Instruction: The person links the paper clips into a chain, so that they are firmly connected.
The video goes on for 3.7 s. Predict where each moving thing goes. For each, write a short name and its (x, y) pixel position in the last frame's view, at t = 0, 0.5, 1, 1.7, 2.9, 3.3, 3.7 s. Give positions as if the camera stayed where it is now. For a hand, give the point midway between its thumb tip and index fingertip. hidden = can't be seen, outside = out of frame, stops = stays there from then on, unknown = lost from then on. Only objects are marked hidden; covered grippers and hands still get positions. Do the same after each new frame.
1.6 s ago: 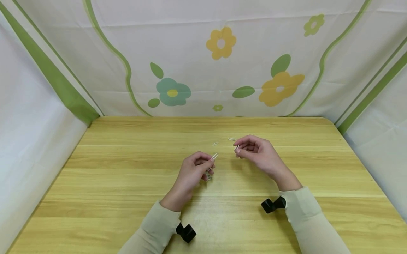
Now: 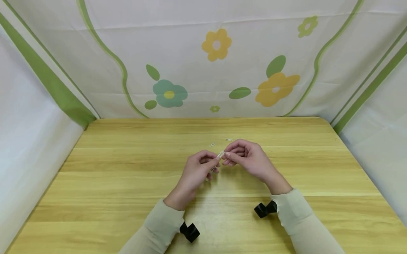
white paper clip: (223, 154) (227, 148) (228, 149) (232, 147) (229, 148) (229, 149) (227, 150)
right hand: (226, 154) (228, 152) (229, 150) (233, 148) (231, 145) (231, 148) (229, 150)

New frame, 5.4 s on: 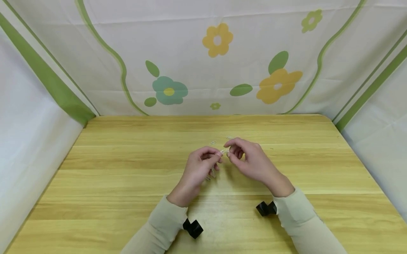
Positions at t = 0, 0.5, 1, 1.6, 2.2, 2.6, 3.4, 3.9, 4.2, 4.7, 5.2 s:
white paper clip: (226, 151) (222, 155) (217, 148) (213, 144) (213, 143) (213, 142) (217, 146) stops
white paper clip: (229, 138) (229, 138) (229, 138) (229, 140) (225, 143) (223, 143) (224, 144) (220, 143) (221, 146) (227, 144) (228, 142)
left hand: (222, 156) (222, 157) (218, 155) (215, 151) (215, 150) (215, 149) (218, 152) stops
right hand: (227, 152) (224, 156) (232, 138) (231, 142) (227, 145) (225, 145) (225, 143) (222, 144) (221, 147) (224, 142) (228, 142)

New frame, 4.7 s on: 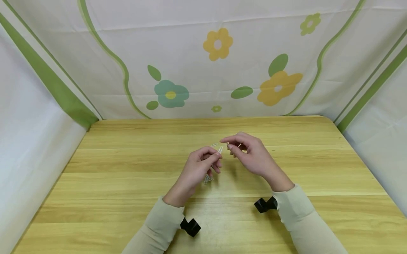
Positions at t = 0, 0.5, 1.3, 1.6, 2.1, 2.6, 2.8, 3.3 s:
white paper clip: (228, 146) (229, 144) (230, 144) (226, 146) (223, 148) (223, 151) (221, 151) hidden

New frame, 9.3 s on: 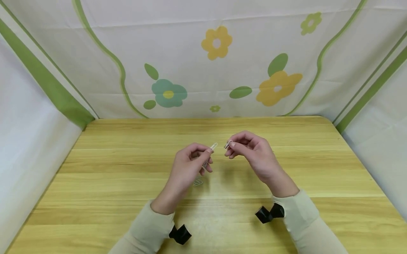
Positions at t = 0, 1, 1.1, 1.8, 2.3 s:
white paper clip chain: (201, 174) (214, 159) (214, 159) (216, 165) hidden
white paper clip: (214, 146) (220, 152) (220, 152) hidden hidden
white paper clip: (227, 145) (224, 147) (224, 147) (223, 156) hidden
left hand: (212, 153) (221, 158) (220, 158) (221, 161) unknown
right hand: (229, 146) (226, 148) (226, 149) (223, 158) unknown

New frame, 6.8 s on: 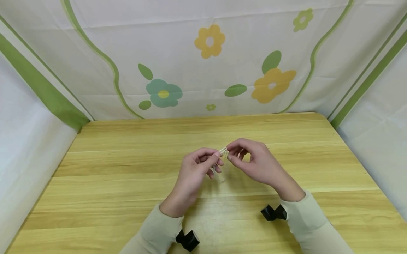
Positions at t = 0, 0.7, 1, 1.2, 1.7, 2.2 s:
white paper clip chain: (220, 169) (219, 172) (224, 175) (224, 178) (220, 171) hidden
white paper clip: (222, 151) (222, 154) (218, 162) (217, 166) hidden hidden
left hand: (221, 156) (220, 160) (215, 164) (214, 168) (212, 161) unknown
right hand: (228, 155) (227, 162) (234, 167) (236, 170) (230, 160) unknown

